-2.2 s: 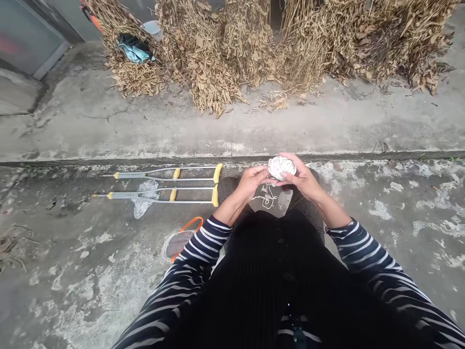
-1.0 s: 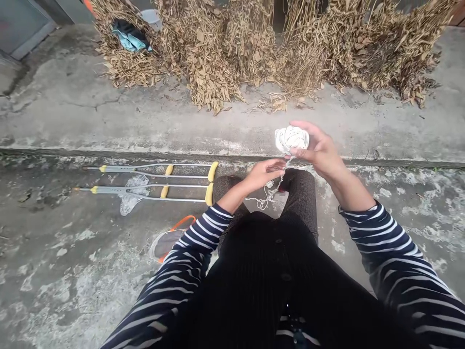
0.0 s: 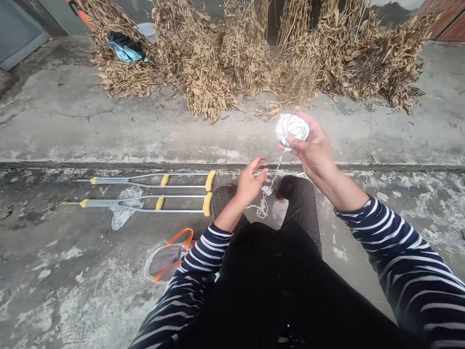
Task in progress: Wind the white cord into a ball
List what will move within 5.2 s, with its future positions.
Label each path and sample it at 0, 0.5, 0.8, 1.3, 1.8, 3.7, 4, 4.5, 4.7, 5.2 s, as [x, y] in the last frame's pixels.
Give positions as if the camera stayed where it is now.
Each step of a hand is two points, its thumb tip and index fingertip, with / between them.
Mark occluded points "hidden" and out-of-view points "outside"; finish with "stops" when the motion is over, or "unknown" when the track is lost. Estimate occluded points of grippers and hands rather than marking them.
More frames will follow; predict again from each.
ball of white cord: [291, 129] [294, 131] [294, 134] [286, 138] [295, 129] hidden [330, 40] [286, 108] [304, 101] [301, 101]
left hand: [269, 170]/[268, 159] [273, 178]/[271, 176] [262, 178]/[262, 171] [282, 168]/[284, 173] [272, 174]/[275, 175] [282, 182]/[283, 185] [254, 170]/[256, 171] [289, 145]/[287, 147] [275, 168]/[272, 172] [275, 144]/[278, 137]
right hand: [284, 138]/[292, 114] [286, 139]/[294, 115] [288, 144]/[296, 122] [279, 146]/[287, 123] [289, 140]/[299, 116] unknown

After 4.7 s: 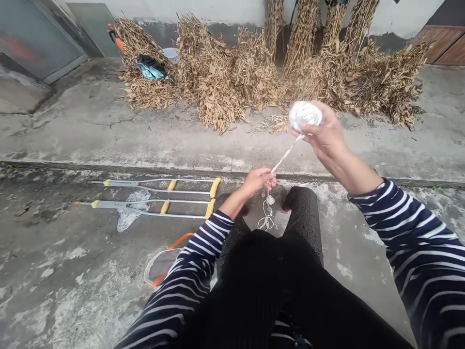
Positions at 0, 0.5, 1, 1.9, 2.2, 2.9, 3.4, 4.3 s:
ball of white cord: [305, 116] [301, 117] [306, 124] [324, 118] [347, 97] [299, 114] [293, 132] [289, 142]
left hand: [277, 176]/[274, 180] [279, 154]/[282, 148] [261, 172]/[258, 178] [251, 183]/[249, 186] unknown
right hand: [297, 128]/[307, 103] [293, 130]/[303, 101] [299, 133]/[310, 110] [318, 126]/[331, 103] [334, 113]/[356, 75] [292, 126]/[300, 100] [286, 141]/[295, 120] [282, 150]/[293, 134]

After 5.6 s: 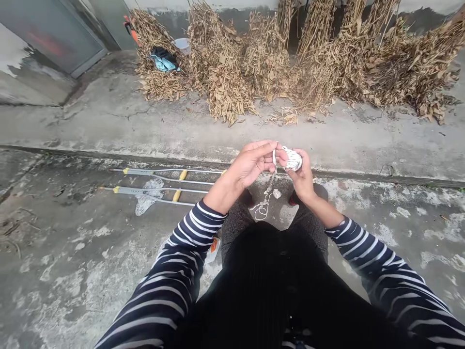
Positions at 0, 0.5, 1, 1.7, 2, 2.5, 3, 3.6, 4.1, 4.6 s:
ball of white cord: [291, 160] [282, 169] [303, 160] [321, 140] [343, 129] [320, 159] [319, 161] [355, 100] [439, 38] [378, 98]
left hand: [282, 141]/[281, 151] [278, 137]/[272, 145] [289, 163]/[287, 171] [292, 171]/[292, 176] [284, 174]/[282, 173] [306, 156]/[305, 154] [303, 160]/[307, 159] [281, 194]/[277, 198] [268, 97]/[277, 103] [257, 146]/[265, 148]
right hand: [285, 166]/[293, 151] [283, 179]/[284, 158] [308, 167]/[304, 145] [326, 144]/[318, 131] [348, 138]/[342, 121] [330, 160]/[313, 145] [330, 164]/[310, 145] [363, 107]/[349, 90] [425, 76]/[423, 56] [383, 112]/[376, 111]

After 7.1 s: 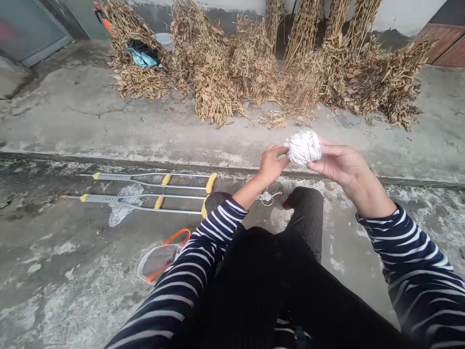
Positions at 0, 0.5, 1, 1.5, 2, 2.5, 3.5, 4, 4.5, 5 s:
ball of white cord: [304, 148] [335, 143] [355, 127] [306, 146] [310, 150] [310, 171] [308, 172] [299, 188] [294, 192] [310, 171]
left hand: [293, 157]/[294, 156] [258, 181]/[256, 184] unknown
right hand: [311, 149]/[301, 134] [342, 151]/[334, 135] [358, 142]/[344, 110] [315, 151]/[304, 132] [319, 153]/[309, 135] [322, 179]/[297, 150] [315, 179]/[301, 163] [311, 198]/[292, 164] [301, 205]/[288, 177] [315, 177]/[307, 162]

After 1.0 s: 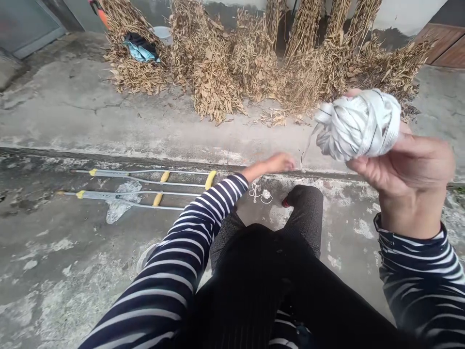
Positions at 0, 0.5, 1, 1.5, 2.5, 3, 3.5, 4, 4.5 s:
ball of white cord: [358, 124] [307, 143] [311, 148] [311, 169] [308, 170] [300, 185] [294, 190] [311, 169] [310, 168]
right hand: [361, 139]/[347, 107] [316, 149]/[305, 130] [319, 151]/[310, 133] [323, 177]/[298, 148] [315, 177]/[301, 161] [312, 196]/[293, 161] [302, 203]/[289, 175] [316, 175]/[308, 160] [316, 172]/[308, 162]

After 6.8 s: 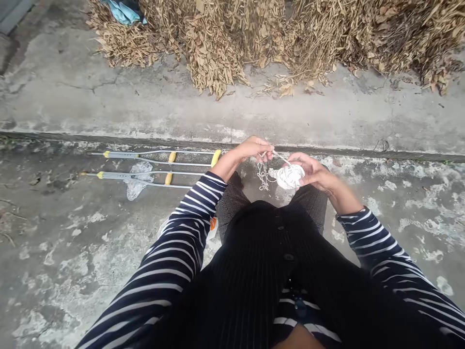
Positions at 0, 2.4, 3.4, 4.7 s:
ball of white cord: [289, 175] [317, 47] hidden [297, 168]
left hand: [278, 149]/[270, 157] [312, 92]/[314, 91] [262, 155]/[261, 152] [282, 137]/[271, 148]
right hand: [297, 186]/[289, 162] [325, 58]/[306, 15] unknown

